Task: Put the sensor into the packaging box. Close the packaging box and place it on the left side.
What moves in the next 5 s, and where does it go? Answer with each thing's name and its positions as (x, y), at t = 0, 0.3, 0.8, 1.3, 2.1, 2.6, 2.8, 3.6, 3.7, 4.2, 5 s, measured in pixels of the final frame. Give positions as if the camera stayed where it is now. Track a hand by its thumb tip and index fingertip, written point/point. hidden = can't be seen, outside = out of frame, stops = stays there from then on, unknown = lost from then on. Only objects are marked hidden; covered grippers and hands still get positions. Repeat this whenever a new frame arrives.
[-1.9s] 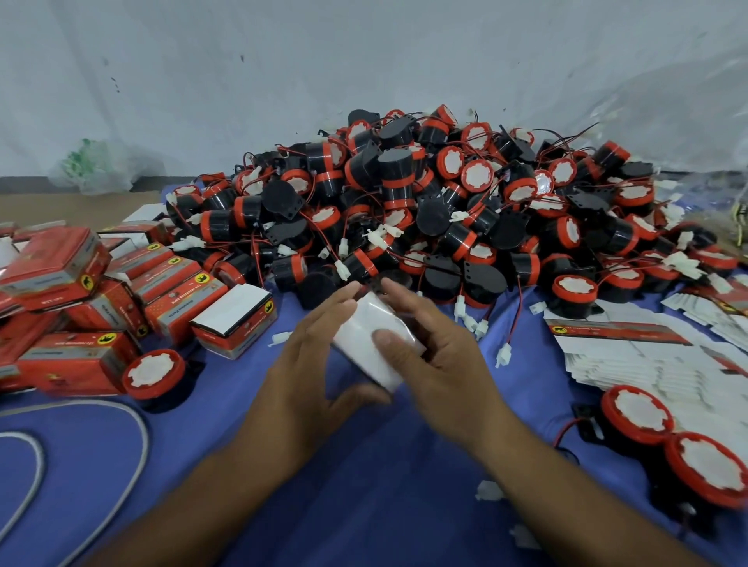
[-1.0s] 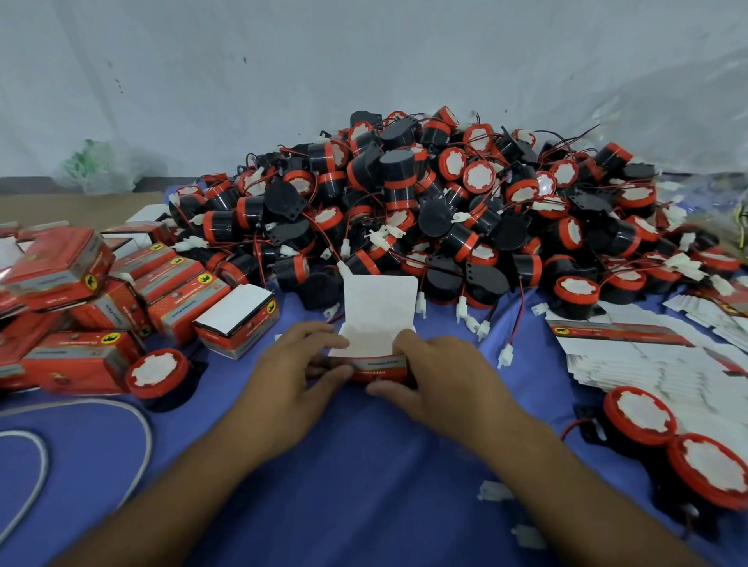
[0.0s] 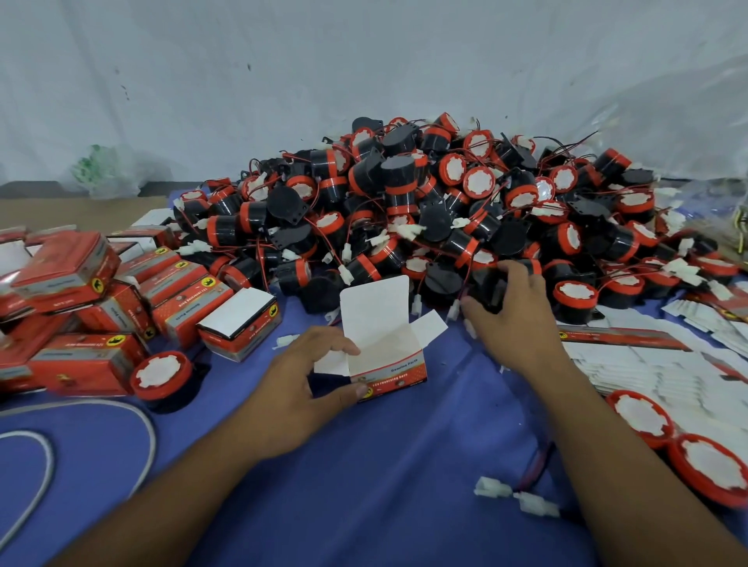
red and white packaging box: (386, 355) (387, 364) (388, 369) (381, 368) (387, 371) (384, 370) (386, 370) (391, 365) (383, 360) (372, 344) (371, 354)
red and black wired sensor: (489, 288) (399, 300) (373, 356) (363, 353) (374, 369) (371, 369) (371, 368) (378, 368) (371, 359) (363, 337) (365, 356)
left hand: (360, 385)/(359, 352) (363, 388)/(359, 339) (370, 389)/(369, 331) (365, 380)/(365, 334) (386, 393)/(388, 350) (382, 389)/(384, 348) (381, 391)/(383, 350) (389, 390)/(385, 350) (382, 379)/(351, 331) (365, 359)/(313, 297) (351, 353)/(343, 311)
right hand: (463, 301)/(489, 270) (414, 311)/(432, 304) (406, 337)/(407, 344) (398, 344)/(398, 365) (416, 318)/(422, 315) (409, 322)/(399, 302) (415, 341)/(402, 344) (407, 365)/(425, 342) (405, 357)/(421, 342) (397, 337)/(387, 326) (387, 358)/(388, 325)

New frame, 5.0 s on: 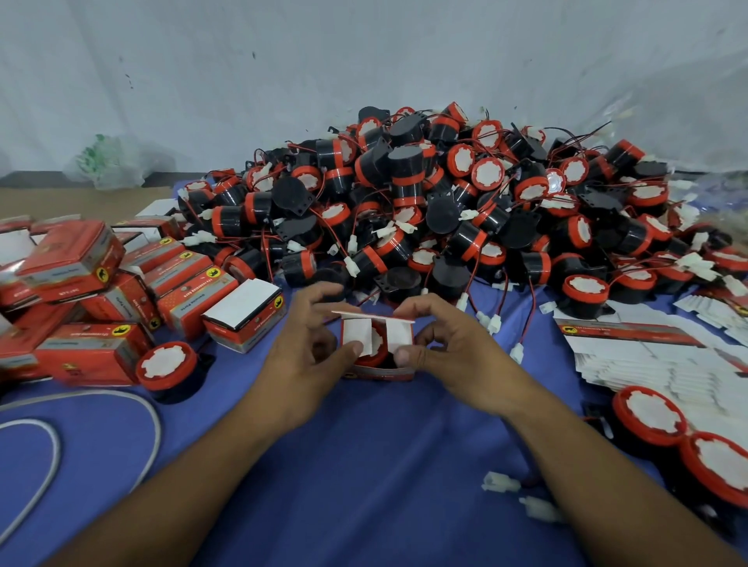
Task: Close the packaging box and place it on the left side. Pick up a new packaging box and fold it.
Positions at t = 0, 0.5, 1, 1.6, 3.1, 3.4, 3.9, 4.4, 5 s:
red and white packaging box: (378, 347) (375, 350) (373, 359) (380, 355) (378, 338) (379, 339) (376, 349) (332, 302) (143, 269)
red and white packaging box: (631, 334) (631, 334) (631, 334) (631, 334) (631, 334) (631, 334) (631, 334) (631, 334) (690, 336)
left hand: (357, 345)/(350, 303) (365, 364)/(365, 323) (363, 351)/(367, 327) (372, 372)/(377, 339) (359, 353)/(370, 326) (381, 357)/(384, 345) (374, 362)/(387, 334) (339, 330)/(343, 290) (175, 278)/(114, 225)
right hand: (393, 351)/(395, 317) (396, 356)/(384, 325) (397, 346)/(382, 323) (396, 376)/(375, 322) (406, 341)/(397, 326) (400, 352)/(400, 353) (406, 354)/(399, 357) (403, 341)/(401, 305) (578, 323)/(603, 340)

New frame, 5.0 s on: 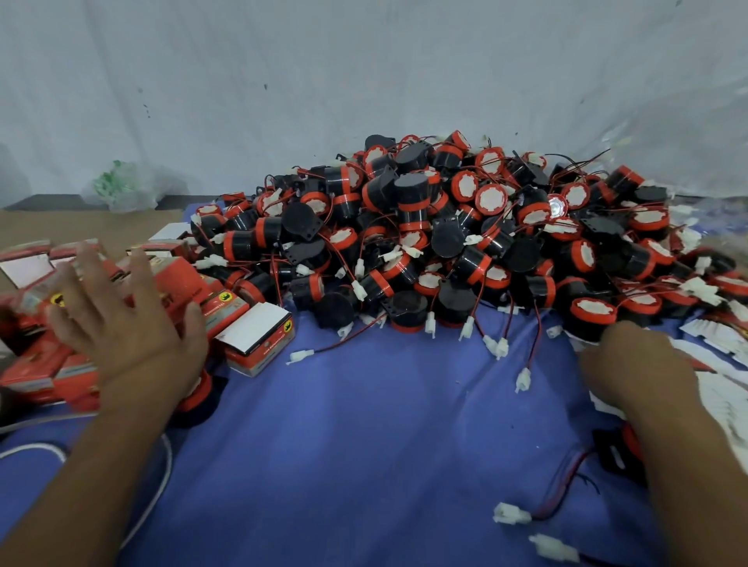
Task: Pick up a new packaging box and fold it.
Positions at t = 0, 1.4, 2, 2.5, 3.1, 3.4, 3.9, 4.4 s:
red and white packaging box: (697, 365) (399, 364) (394, 386) (390, 415) (414, 399) (409, 414) (416, 387) (374, 386)
left hand: (188, 304)/(133, 253) (399, 393)/(392, 327) (356, 423)/(361, 302) (383, 425)/(383, 356) (381, 390)/(387, 408) (390, 418)/(381, 425) (414, 433)/(414, 359) (361, 351)/(366, 326)
right hand: (584, 348)/(610, 365) (385, 400)/(386, 329) (390, 412)/(376, 355) (391, 446)/(370, 351) (426, 351)/(403, 351) (408, 361)/(400, 342) (421, 357)/(408, 349) (383, 376)/(380, 350)

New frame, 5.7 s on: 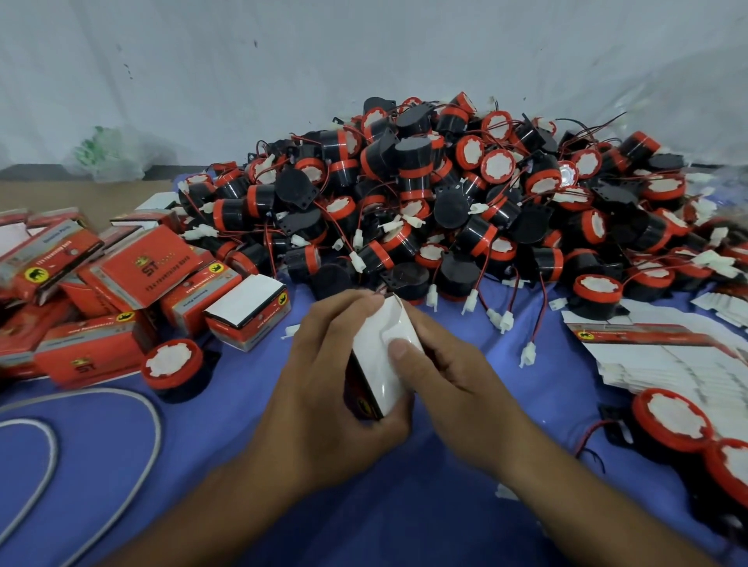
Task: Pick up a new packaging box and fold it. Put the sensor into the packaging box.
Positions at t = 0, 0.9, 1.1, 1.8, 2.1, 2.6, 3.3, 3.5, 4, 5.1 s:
red and white packaging box: (382, 357) (382, 356) (384, 357) (390, 348) (387, 337) (400, 351) (388, 342) (402, 354) (426, 375) (424, 371)
red and black wired sensor: (457, 276) (457, 276) (457, 276) (457, 276) (457, 276) (457, 276) (472, 283) (510, 279) (416, 351) (416, 379)
left hand: (408, 385)/(378, 297) (414, 390)/(372, 295) (415, 389)/(379, 297) (377, 388)/(372, 316) (361, 379)/(352, 335) (379, 377)/(373, 344) (368, 361)/(357, 361) (380, 372)/(366, 376) (411, 391)/(385, 353) (421, 408)/(424, 376)
right hand: (393, 342)/(373, 298) (400, 334)/(386, 286) (390, 348)/(382, 290) (388, 393)/(385, 332) (385, 367)/(410, 327) (463, 285)/(451, 309) (456, 262)/(479, 248) (514, 271)/(508, 242) (428, 367)/(460, 374) (387, 377)/(360, 329)

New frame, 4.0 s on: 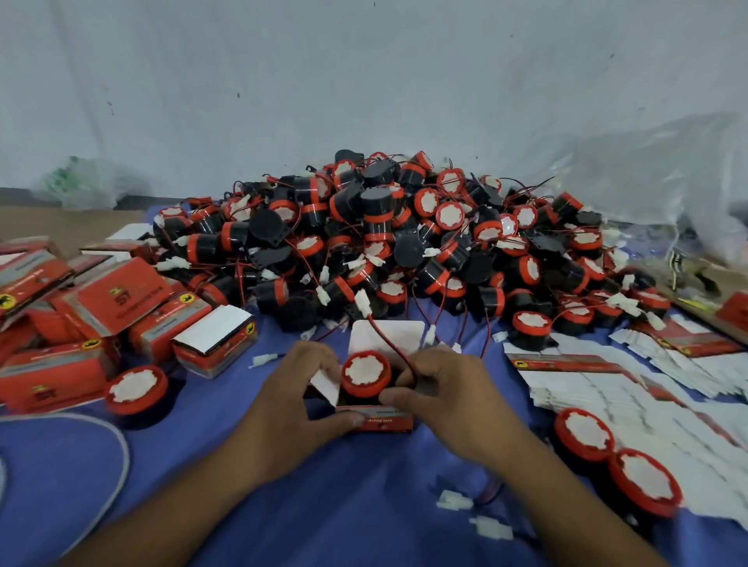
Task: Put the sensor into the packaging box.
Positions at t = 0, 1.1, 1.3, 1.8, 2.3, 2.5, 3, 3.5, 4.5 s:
red and white packaging box: (379, 400) (376, 395) (379, 409) (380, 414) (383, 412) (378, 415) (375, 406) (374, 388) (355, 397)
red and black wired sensor: (367, 375) (364, 399) (363, 404) (361, 413) (366, 409) (368, 411) (365, 405) (361, 398) (354, 414)
left hand: (364, 414)/(343, 380) (372, 428)/(376, 400) (364, 429)/(362, 400) (363, 436)/(366, 400) (366, 433)/(367, 401) (367, 439)/(368, 402) (367, 434)/(362, 383) (362, 426)/(360, 368) (371, 431)/(376, 415)
right hand: (381, 392)/(408, 399) (342, 400)/(320, 357) (407, 336)/(416, 290) (364, 388)/(360, 377) (421, 390)/(421, 395) (407, 391)/(373, 385) (391, 426)/(370, 406) (389, 410)/(395, 353) (374, 398)/(365, 358)

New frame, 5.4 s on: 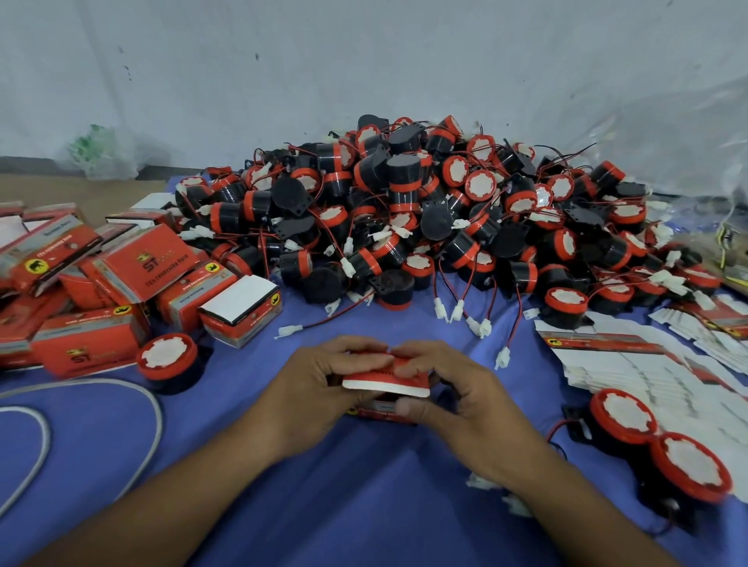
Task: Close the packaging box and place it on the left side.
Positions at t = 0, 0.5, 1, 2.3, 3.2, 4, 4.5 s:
red and white packaging box: (386, 387) (388, 392) (384, 387) (367, 320) (370, 316) (374, 326) (363, 323)
left hand: (374, 386)/(398, 354) (379, 389)/(392, 348) (368, 383)/(386, 350) (375, 322)/(382, 298) (371, 319)/(377, 311) (374, 314)/(388, 307) (378, 333)/(374, 310)
right hand: (395, 398)/(393, 374) (404, 381)/(398, 354) (404, 388)/(393, 358) (387, 314)/(388, 316) (381, 330)/(385, 315) (386, 317)/(393, 312) (390, 321)/(392, 326)

